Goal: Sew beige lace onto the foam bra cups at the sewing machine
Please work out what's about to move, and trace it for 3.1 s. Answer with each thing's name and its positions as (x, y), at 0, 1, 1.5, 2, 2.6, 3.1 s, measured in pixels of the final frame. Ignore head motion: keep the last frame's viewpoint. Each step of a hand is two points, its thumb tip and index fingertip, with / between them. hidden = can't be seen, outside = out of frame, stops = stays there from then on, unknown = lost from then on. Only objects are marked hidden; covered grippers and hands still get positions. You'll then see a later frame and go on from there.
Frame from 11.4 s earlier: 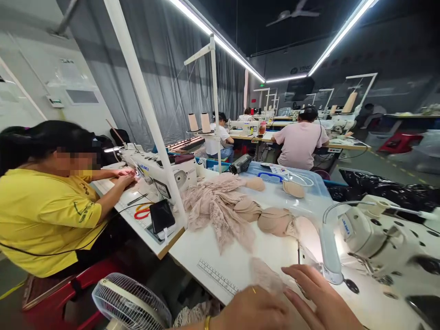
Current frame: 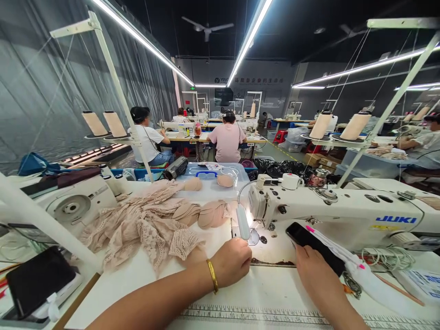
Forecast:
left hand: (246, 260)/(246, 265) (245, 240)/(243, 246) (246, 234)/(248, 242) (248, 236)/(249, 244) (248, 236)/(246, 244) (243, 236)/(241, 241)
right hand: (300, 253)/(294, 256) (277, 253)/(279, 250) (257, 232)/(256, 244) (253, 234)/(256, 246) (254, 234)/(255, 240) (256, 234)/(260, 245)

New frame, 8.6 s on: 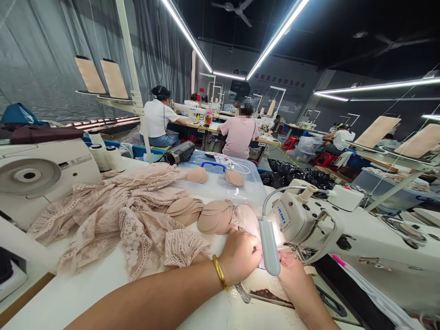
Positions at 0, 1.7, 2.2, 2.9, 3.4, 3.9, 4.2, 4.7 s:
beige lace piece: (186, 247) (186, 247) (196, 268) (224, 287) (226, 284) (220, 282) (231, 283) (240, 278)
left hand: (255, 253)/(253, 260) (235, 257)/(237, 261) (197, 260)/(206, 247) (216, 318)/(210, 318) (210, 309)/(215, 311) (206, 253)/(211, 245) (233, 288)/(231, 290) (244, 274)/(239, 280)

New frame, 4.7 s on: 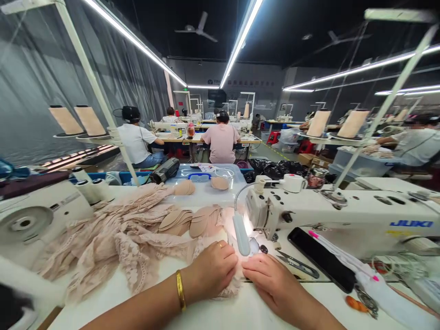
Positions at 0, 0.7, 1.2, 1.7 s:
beige lace piece: (232, 270) (232, 279) (237, 275) (242, 269)
left hand: (233, 265)/(229, 271) (239, 276)/(241, 272) (239, 274)/(240, 270) (241, 262)/(239, 262)
right hand: (257, 277)/(240, 275) (261, 285)/(246, 292) (259, 269)/(247, 266) (258, 260)/(247, 254)

